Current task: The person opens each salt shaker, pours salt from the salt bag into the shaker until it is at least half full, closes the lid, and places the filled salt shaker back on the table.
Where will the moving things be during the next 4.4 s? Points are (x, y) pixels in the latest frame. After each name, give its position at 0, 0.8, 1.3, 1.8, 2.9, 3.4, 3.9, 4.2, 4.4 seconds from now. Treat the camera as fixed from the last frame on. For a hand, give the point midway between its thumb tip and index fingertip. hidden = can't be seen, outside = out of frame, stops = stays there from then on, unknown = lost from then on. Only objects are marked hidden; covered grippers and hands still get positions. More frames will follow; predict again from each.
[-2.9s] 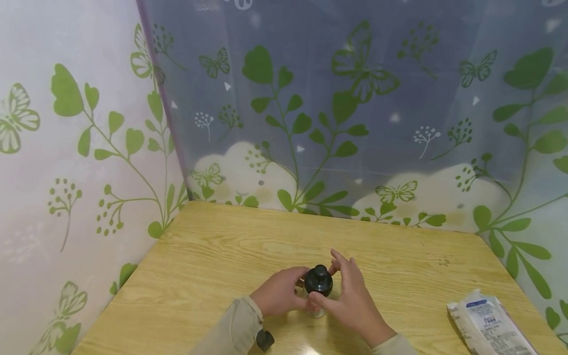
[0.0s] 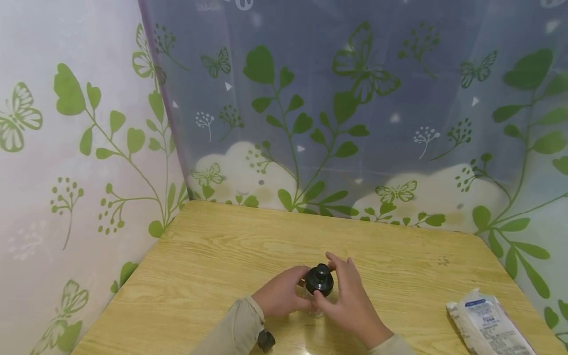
black shaker lid: (319, 280) (322, 281) (322, 281) (321, 280) (322, 281) (322, 282) (325, 277) (346, 270) (372, 273)
right hand: (319, 267) (314, 272) (315, 268) (317, 267) (319, 265) (320, 264) (324, 263) (342, 263) (364, 266)

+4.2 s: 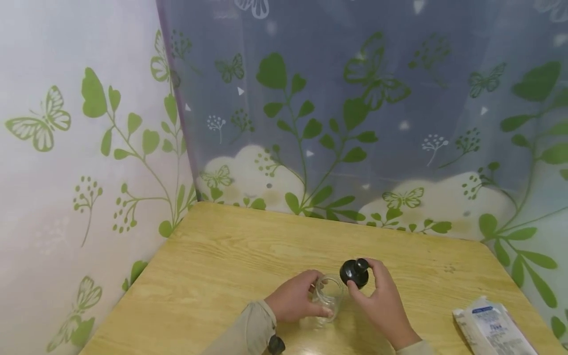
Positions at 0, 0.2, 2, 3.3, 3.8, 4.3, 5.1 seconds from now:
black shaker lid: (354, 273) (379, 278) (391, 278) stops
white printed salt bag: (493, 329) (493, 329) (475, 334) (374, 299) (378, 297) (361, 282) (364, 292)
right hand: (350, 266) (372, 270) (482, 325) (382, 267) (398, 295) (374, 294) (360, 294)

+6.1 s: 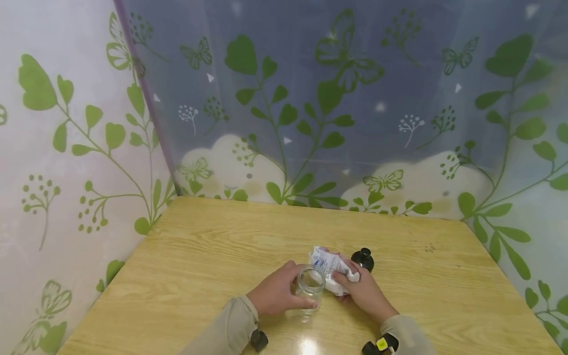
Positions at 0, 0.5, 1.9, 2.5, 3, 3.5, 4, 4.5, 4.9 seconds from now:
white printed salt bag: (334, 270) (344, 261) stops
left hand: (315, 283) (315, 283) (314, 284) (313, 283) (314, 284) (314, 284) (313, 281) (304, 253) (306, 259)
right hand: (332, 260) (347, 250) (343, 256) (347, 259) (347, 259) (345, 259) (346, 258) (348, 254) (342, 255)

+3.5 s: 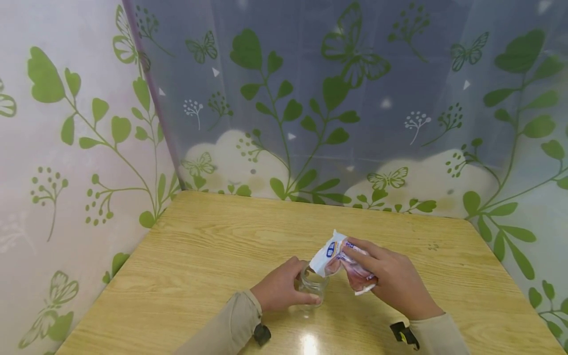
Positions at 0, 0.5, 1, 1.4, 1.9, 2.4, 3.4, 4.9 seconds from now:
left hand: (317, 280) (316, 277) (308, 250) (310, 255) (314, 256) (315, 257) (313, 255) (309, 251)

